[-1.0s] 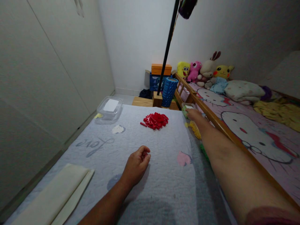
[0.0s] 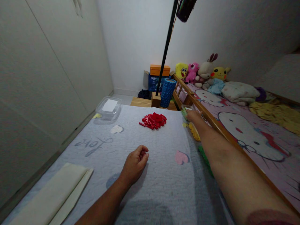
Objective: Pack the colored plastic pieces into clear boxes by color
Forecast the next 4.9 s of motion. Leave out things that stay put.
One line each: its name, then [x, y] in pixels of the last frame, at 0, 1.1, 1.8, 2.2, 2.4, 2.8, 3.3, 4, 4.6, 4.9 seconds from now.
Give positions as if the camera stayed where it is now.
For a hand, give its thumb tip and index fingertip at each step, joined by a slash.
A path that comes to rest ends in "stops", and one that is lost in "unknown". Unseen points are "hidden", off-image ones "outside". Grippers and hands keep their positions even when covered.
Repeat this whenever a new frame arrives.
clear plastic box: [109, 111] [109, 111] [109, 111] [109, 111] [109, 111] [109, 111] [116, 123] [133, 149] [134, 147] [135, 147]
clear lid with white label: [110, 105] [110, 105] [110, 105] [110, 105] [110, 105] [110, 105] [117, 116] [133, 140] [135, 138] [136, 138]
left hand: [148, 155]/[148, 154] [148, 154]/[148, 153] [148, 155]/[148, 154] [148, 154]/[148, 153] [145, 144]/[143, 142] [112, 113]/[111, 116] unknown
right hand: [187, 115]/[186, 112] [185, 114]/[183, 113] [173, 124]/[172, 117] [166, 139]/[168, 132] [165, 139]/[168, 134] [166, 139]/[167, 136] [166, 139]/[167, 136] [158, 140]/[157, 135] [147, 145]/[147, 138] [148, 145]/[147, 137]

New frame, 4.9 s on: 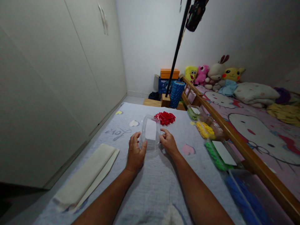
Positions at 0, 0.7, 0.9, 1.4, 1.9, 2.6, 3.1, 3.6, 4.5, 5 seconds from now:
clear plastic box: [150, 136] [151, 137] [152, 139] [155, 143] [155, 143] [155, 143] [156, 142] [157, 141] [156, 137] [154, 136]
clear lid with white label: [150, 129] [150, 131] [152, 134] [153, 137] [153, 137] [137, 128] [136, 131] [134, 134] [132, 132] [132, 132]
left hand: [145, 141]/[142, 134] [143, 142]/[140, 139] [141, 140]/[140, 140] [141, 143]/[140, 144] [141, 142]/[141, 144] [135, 139]/[135, 139] [138, 142]/[137, 141] [138, 147]/[138, 142] [147, 137]/[143, 134] [146, 135]/[142, 130]
right hand: [160, 136]/[159, 131] [161, 133]/[162, 137] [163, 132]/[164, 135] [166, 131]/[164, 127] [167, 130]/[164, 129] [164, 133]/[164, 130] unknown

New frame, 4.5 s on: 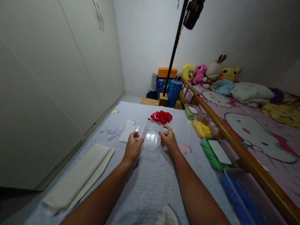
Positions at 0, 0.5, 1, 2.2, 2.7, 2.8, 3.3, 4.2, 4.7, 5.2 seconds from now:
right hand: [160, 132]/[162, 128] [164, 131]/[164, 130] [167, 120]/[165, 116] [154, 131]/[154, 132] [162, 123]/[158, 119] [162, 123]/[158, 119] [164, 120]/[160, 118] [163, 123]/[159, 121] [163, 124]/[159, 122] [160, 122]/[160, 122]

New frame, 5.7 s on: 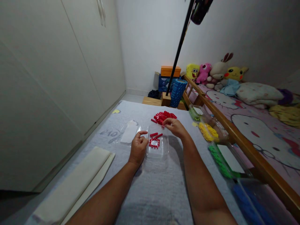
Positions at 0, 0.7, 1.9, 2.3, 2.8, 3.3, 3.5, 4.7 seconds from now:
small red block piece: hidden [164, 125] [154, 134] stops
short red beam piece: hidden hidden hidden hidden hidden [165, 126] [166, 125] [161, 144]

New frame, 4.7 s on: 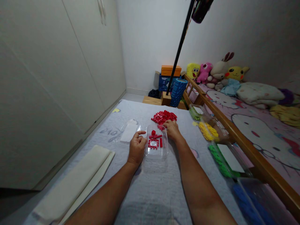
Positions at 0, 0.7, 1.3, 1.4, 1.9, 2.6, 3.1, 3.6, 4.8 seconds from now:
red round piece: hidden [166, 122] [157, 149] stops
right hand: [162, 129]/[161, 127] [166, 124]/[165, 124] [162, 131]/[162, 134] [167, 124]/[166, 127] [168, 127]/[167, 122] [159, 134]/[157, 132] [158, 132]/[155, 132] [171, 126]/[168, 121] [170, 125]/[166, 122]

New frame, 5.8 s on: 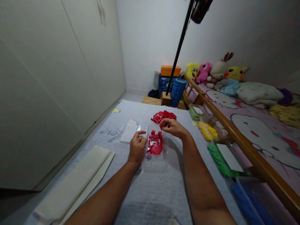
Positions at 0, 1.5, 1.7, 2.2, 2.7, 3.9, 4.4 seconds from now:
red bar piece: hidden [155, 129] [152, 131] [151, 135] [151, 135] hidden hidden
red toothed frame piece: hidden hidden hidden hidden [161, 121] [156, 131] [156, 133]
right hand: [163, 129]/[160, 127] [158, 129]/[157, 130] [154, 129]/[154, 130] [166, 125]/[161, 120] [164, 127]/[159, 121] [160, 126]/[162, 127] [161, 129]/[159, 129]

